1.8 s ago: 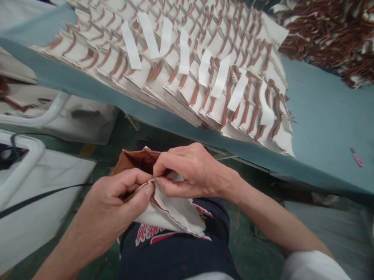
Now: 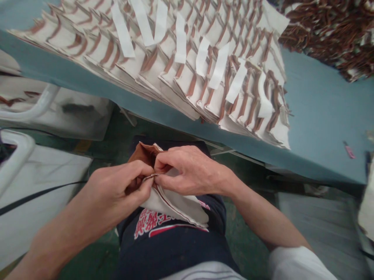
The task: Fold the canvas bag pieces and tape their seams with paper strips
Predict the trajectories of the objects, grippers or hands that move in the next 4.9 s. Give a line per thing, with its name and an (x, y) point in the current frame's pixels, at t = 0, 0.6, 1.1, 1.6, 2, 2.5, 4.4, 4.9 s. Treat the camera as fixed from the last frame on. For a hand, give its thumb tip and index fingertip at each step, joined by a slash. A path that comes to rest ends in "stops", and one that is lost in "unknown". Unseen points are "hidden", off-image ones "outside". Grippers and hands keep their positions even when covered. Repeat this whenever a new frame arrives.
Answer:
cream canvas bag piece with brown lining: (165, 198) (174, 196) (179, 195) (181, 193) (180, 192) (181, 195) (191, 193) (198, 186)
left hand: (147, 180)/(152, 186) (146, 188)/(170, 180) (159, 180)/(165, 188) (166, 179)/(156, 187) (166, 164)/(156, 190) (170, 179)/(154, 199) (151, 159)/(145, 171) (188, 154)/(194, 162)
right hand: (157, 177)/(163, 179) (168, 187)/(169, 185) (181, 182)/(176, 183) (182, 184)/(178, 183) (181, 175)/(179, 179) (179, 177)/(184, 188) (212, 146)/(207, 164) (187, 137)/(187, 155)

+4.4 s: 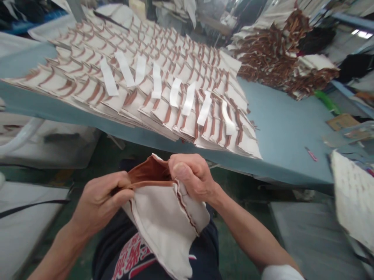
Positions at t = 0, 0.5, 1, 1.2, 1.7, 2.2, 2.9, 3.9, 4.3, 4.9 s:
cream canvas bag piece with brown lining: (165, 214) (169, 205) (167, 203) (167, 204) (165, 204) (155, 210) (152, 211) (157, 214) (157, 211) (156, 205)
left hand: (130, 184)/(125, 197) (160, 177)/(167, 183) (160, 177)/(161, 186) (159, 177)/(163, 183) (154, 173)/(156, 186) (150, 182)/(146, 191) (149, 181)/(149, 186) (149, 184)/(157, 188) (151, 182)/(155, 196) (150, 178)/(156, 200)
right hand: (172, 169)/(179, 183) (156, 162)/(161, 177) (158, 162)/(172, 176) (157, 161)/(172, 177) (156, 159)/(172, 177) (153, 194)/(164, 182) (156, 189)/(159, 185) (156, 193)/(160, 182) (155, 191)/(162, 184) (159, 186)/(162, 186)

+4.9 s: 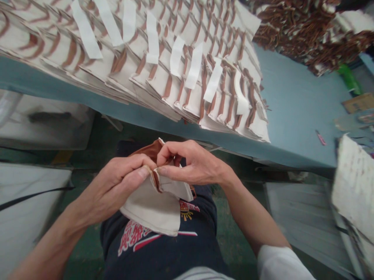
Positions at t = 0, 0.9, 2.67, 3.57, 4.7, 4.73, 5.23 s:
cream canvas bag piece with brown lining: (156, 193) (151, 197) (150, 203) (152, 202) (153, 197) (154, 197) (155, 188)
left hand: (147, 163)/(156, 186) (149, 177)/(154, 184) (155, 187)/(156, 198) unknown
right hand: (158, 173)/(163, 172) (150, 178)/(159, 172) (141, 194)/(160, 179) (161, 175)/(160, 182) (159, 177)/(156, 179) (159, 176)/(155, 179) (164, 176)/(167, 179)

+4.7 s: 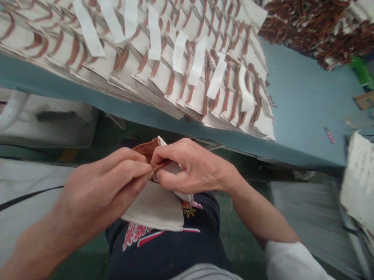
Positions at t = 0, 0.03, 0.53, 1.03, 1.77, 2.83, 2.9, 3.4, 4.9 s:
cream canvas bag piece with brown lining: (157, 194) (157, 194) (158, 185) (162, 186) (160, 188) (152, 191) (152, 189) (150, 200) (141, 177)
left hand: (147, 172)/(149, 176) (148, 172)/(150, 176) (147, 170)/(152, 173) (150, 170)/(164, 162) (143, 172)/(160, 170) (146, 173)/(139, 193) (144, 170)/(129, 192) (154, 156)/(135, 171) (130, 149)/(127, 173)
right hand: (162, 174)/(159, 177) (162, 174)/(158, 177) (167, 174)/(170, 177) (162, 178)/(164, 175) (150, 170)/(164, 175) (139, 204)/(167, 183) (144, 191)/(170, 179) (139, 178)/(152, 181) (135, 150)/(154, 148)

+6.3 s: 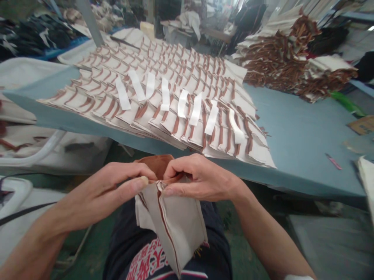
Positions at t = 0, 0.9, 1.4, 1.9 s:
cream canvas bag piece with brown lining: (168, 212) (164, 213) (161, 217) (157, 220)
left hand: (148, 184)/(154, 193) (158, 185)/(154, 196) (154, 191)/(148, 207) (143, 193)/(147, 206)
right hand: (153, 200)/(171, 190) (153, 191)/(169, 189) (158, 190)/(164, 192) (158, 191)/(160, 196)

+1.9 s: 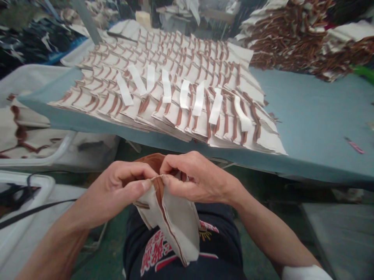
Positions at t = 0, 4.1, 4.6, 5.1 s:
cream canvas bag piece with brown lining: (165, 206) hidden (130, 184) (150, 192)
white paper strip: (124, 89) (128, 97) (78, 64) (160, 142)
right hand: (164, 179)/(167, 184) (120, 83)/(125, 81) (74, 68)/(96, 73) (177, 143)/(189, 155)

